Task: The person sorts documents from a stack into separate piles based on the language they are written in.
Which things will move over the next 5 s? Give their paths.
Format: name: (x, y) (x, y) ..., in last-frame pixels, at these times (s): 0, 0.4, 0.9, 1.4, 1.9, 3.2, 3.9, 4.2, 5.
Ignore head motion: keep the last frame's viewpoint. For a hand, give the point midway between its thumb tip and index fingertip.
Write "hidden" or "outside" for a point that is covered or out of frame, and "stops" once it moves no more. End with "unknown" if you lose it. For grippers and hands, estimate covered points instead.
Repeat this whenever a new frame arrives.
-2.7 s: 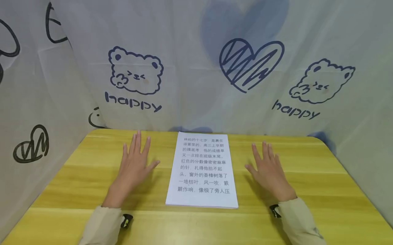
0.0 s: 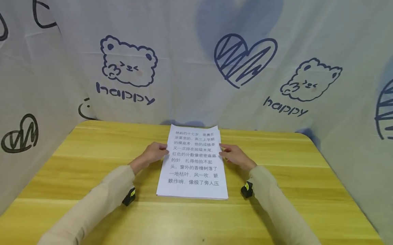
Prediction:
white sheet with Chinese text: (193, 160) (194, 160) (193, 157) (192, 151) (183, 156) (147, 159) (133, 158) (127, 160) (125, 162)
left hand: (168, 148) (168, 145) (167, 144) (163, 142) (155, 146) (121, 148) (108, 147) (104, 147) unknown
right hand: (217, 147) (215, 146) (217, 143) (220, 141) (212, 145) (178, 148) (166, 148) (161, 148) (159, 150)

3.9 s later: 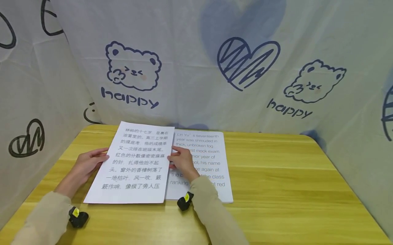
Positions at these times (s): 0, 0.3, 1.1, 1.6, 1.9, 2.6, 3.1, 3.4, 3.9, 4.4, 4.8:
white sheet with Chinese text: (137, 161) (131, 163) (129, 164) stops
right hand: (170, 151) (164, 151) (163, 153) (161, 153) (160, 151) (188, 151) (210, 146) (219, 146) (225, 150) (222, 154) (221, 156)

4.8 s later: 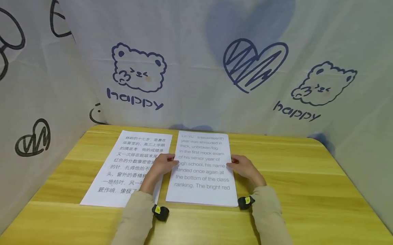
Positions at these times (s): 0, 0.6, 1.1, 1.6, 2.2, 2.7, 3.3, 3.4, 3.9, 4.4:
white sheet with English text: (203, 166) (203, 166) (203, 166) (203, 165) (203, 166) (203, 164) (201, 160) (201, 160) (210, 158) (225, 163)
left hand: (176, 156) (179, 160) (177, 156) (177, 154) (177, 153) (175, 152) (173, 148) (172, 148) (181, 148) (194, 150)
right hand: (226, 159) (225, 159) (224, 158) (228, 155) (227, 156) (229, 157) (228, 151) (228, 151) (236, 148) (246, 152)

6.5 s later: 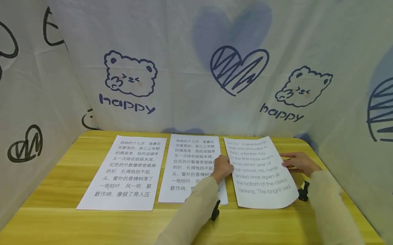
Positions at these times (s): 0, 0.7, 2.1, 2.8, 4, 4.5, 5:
left hand: (229, 166) (230, 165) (211, 146) (175, 148) (166, 155) (169, 158) (169, 159)
right hand: (275, 158) (277, 162) (269, 151) (234, 150) (221, 154) (220, 156) (219, 157)

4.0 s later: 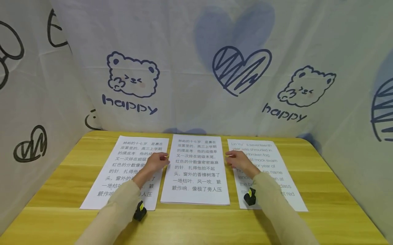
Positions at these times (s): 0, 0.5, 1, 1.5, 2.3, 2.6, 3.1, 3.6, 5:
white sheet with Chinese text: (196, 167) (196, 167) (196, 167) (197, 167) (200, 166) (201, 164) (202, 163) (200, 164) (173, 167)
left hand: (168, 155) (171, 158) (171, 159) (172, 159) (173, 152) (173, 153) (174, 152) (171, 152) (145, 153)
right hand: (223, 155) (222, 157) (221, 157) (221, 156) (224, 153) (225, 154) (228, 155) (226, 155) (202, 157)

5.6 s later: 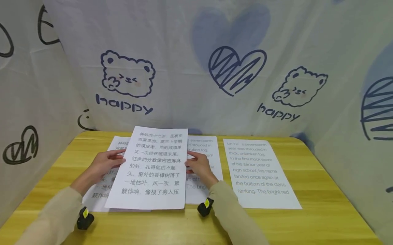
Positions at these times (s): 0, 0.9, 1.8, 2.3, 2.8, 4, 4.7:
white sheet with Chinese text: (154, 165) (133, 168) (129, 170) stops
left hand: (128, 153) (109, 156) (106, 157) unknown
right hand: (185, 155) (167, 154) (162, 158) (160, 159) (171, 154) (217, 151) (218, 155)

